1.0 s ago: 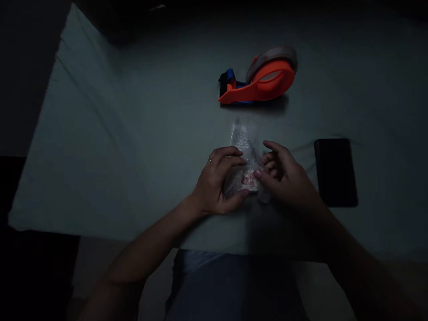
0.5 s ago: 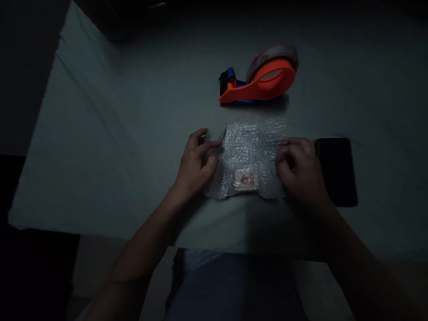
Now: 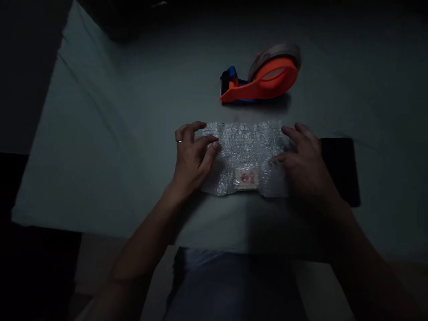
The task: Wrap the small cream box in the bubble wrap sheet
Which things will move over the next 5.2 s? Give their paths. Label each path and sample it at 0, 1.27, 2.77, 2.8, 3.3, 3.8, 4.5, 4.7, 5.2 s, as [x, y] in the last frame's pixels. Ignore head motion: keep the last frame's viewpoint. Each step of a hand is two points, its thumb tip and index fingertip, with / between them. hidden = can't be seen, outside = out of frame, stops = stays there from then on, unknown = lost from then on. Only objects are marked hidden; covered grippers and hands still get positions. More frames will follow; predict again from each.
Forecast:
small cream box with red logo: [246, 177] [275, 156] [245, 174] stops
clear bubble wrap sheet: [245, 159] [240, 172] hidden hidden [243, 161] [243, 154] stops
left hand: [216, 144]/[219, 140] [270, 232]/[279, 219] unknown
right hand: [278, 162]/[271, 165] [278, 169]/[284, 161] [261, 188]/[260, 176] [264, 191]/[261, 181] [277, 192]/[273, 194] [279, 172]/[277, 179] [248, 183]/[234, 173] [248, 183]/[233, 174] [247, 182]/[230, 175]

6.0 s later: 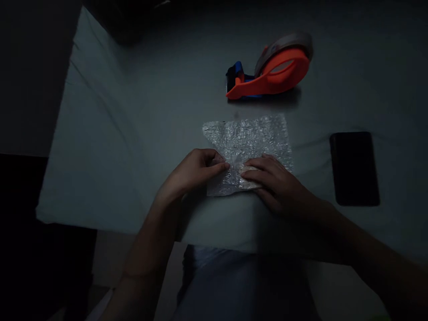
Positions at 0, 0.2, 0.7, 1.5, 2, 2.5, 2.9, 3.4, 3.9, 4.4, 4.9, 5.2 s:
small cream box with red logo: [251, 177] [251, 177] [250, 177] [249, 175] [252, 177] [252, 176] [250, 176] [250, 176] [260, 181] [256, 180] stops
clear bubble wrap sheet: [249, 154] [252, 153] [251, 154] [265, 152] [268, 153] [265, 154] [254, 152] [250, 169] [249, 170] [249, 174] [253, 170] [255, 160]
left hand: [233, 165]/[226, 169] [236, 166]/[231, 168] [229, 168]/[220, 171] [241, 164]/[242, 130] [242, 169]/[253, 170] [261, 195]/[250, 157] [231, 185]/[231, 148] [223, 215]/[236, 213] [225, 222]/[245, 212] [228, 219]/[246, 208] [234, 213]/[238, 210] [230, 186]/[229, 188]
right hand: [257, 187]/[240, 177] [256, 187]/[239, 173] [255, 188]/[239, 172] [263, 186]/[249, 178] [264, 186]/[253, 180] [257, 188]/[258, 165] [255, 187]/[258, 154] [276, 186]/[264, 172] [262, 187]/[254, 167] [266, 191]/[266, 157] [280, 209]/[270, 194] [297, 191]/[291, 180]

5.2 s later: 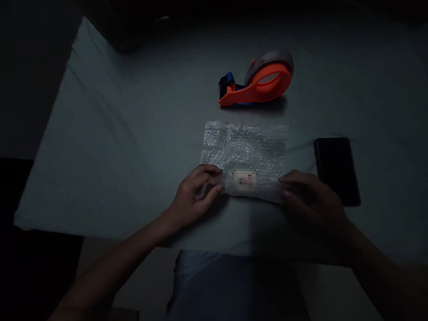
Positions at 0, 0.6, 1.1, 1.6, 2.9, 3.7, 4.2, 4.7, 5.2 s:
clear bubble wrap sheet: [244, 162] [241, 158] [242, 158] [243, 160] [258, 160] [256, 163] [239, 168] [238, 181] [241, 177]
left hand: [220, 187]/[220, 189] [228, 175]/[217, 181] [204, 175]/[199, 172] [212, 179]/[205, 181] [240, 190]/[258, 174] [246, 204]/[257, 172] [209, 179]/[212, 164] [229, 212]/[231, 212] [251, 242]/[261, 225]
right hand: [283, 192]/[277, 180] [261, 190]/[253, 182] [246, 190]/[234, 181] [248, 191]/[233, 181] [259, 197]/[247, 186] [274, 189]/[288, 156] [286, 193]/[283, 194] unknown

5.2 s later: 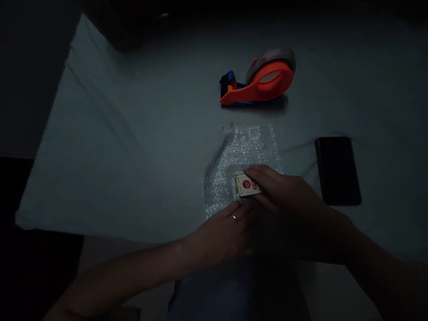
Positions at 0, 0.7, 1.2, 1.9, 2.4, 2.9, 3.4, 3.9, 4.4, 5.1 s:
clear bubble wrap sheet: [242, 177] [240, 178] [245, 176] [244, 177] [245, 179] [246, 164] [246, 163] [247, 162] [247, 163] [258, 167]
left hand: [252, 241]/[262, 224] [240, 236]/[257, 227] [234, 220]/[233, 209] [239, 230]/[237, 204] [221, 234]/[238, 207] [229, 187]/[226, 192] [234, 176]/[229, 182] [212, 181]/[207, 190] [221, 184]/[217, 183] [241, 178]/[242, 165]
right hand: [257, 190]/[244, 174] [261, 199]/[254, 167] [273, 196]/[272, 203] [251, 194]/[249, 173] [264, 204]/[259, 185] [283, 191]/[282, 199] [261, 201]/[250, 194] [248, 198]/[237, 187] [254, 194]/[239, 187] [253, 204]/[241, 198]

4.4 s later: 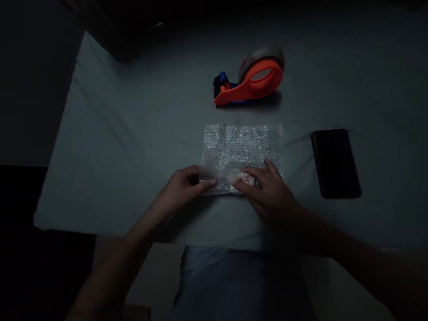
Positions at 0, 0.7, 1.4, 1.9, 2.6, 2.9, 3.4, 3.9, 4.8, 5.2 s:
clear bubble wrap sheet: [242, 160] [252, 162] [254, 165] [253, 166] [253, 166] [255, 166] [253, 163] [239, 160] [238, 166] [237, 167]
left hand: [217, 181]/[213, 180] [234, 174]/[235, 161] [242, 203]/[246, 197] [244, 202]/[249, 196] [244, 197]/[251, 190] [245, 198]/[252, 189] [246, 197]/[250, 189] [246, 199]/[250, 180] [234, 157]/[239, 141] [235, 162]/[242, 159]
right hand: [250, 190]/[235, 183] [249, 199]/[237, 193] unknown

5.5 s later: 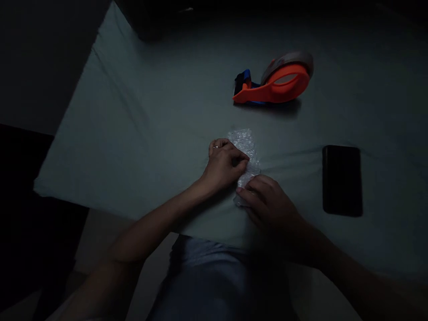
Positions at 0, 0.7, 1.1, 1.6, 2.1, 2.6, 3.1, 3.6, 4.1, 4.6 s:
small cream box with red logo: [248, 189] [247, 189] [248, 179] [247, 172] [254, 162] [255, 166] [253, 157] [242, 161] [256, 177] [252, 161]
clear bubble wrap sheet: [245, 167] [245, 166] [249, 163] [247, 160] [254, 160] [255, 164] [253, 156] [242, 159] [254, 175] [253, 149]
left hand: [244, 161]/[246, 160] [249, 152]/[235, 150] [252, 150]/[249, 150] [247, 149]/[249, 151] [262, 168]/[260, 154] [265, 172]/[266, 153] [260, 175]/[266, 145] [242, 176]/[246, 148] [257, 193]/[261, 170] [249, 167]/[251, 140]
right hand: [248, 200]/[238, 193] [250, 197]/[236, 189] [256, 186]/[242, 172] [252, 180]/[243, 163] [265, 160]/[267, 148] [271, 162]/[264, 164] [264, 177]/[255, 164] [275, 163]/[270, 150] [268, 160]/[258, 162] [264, 160]/[266, 144]

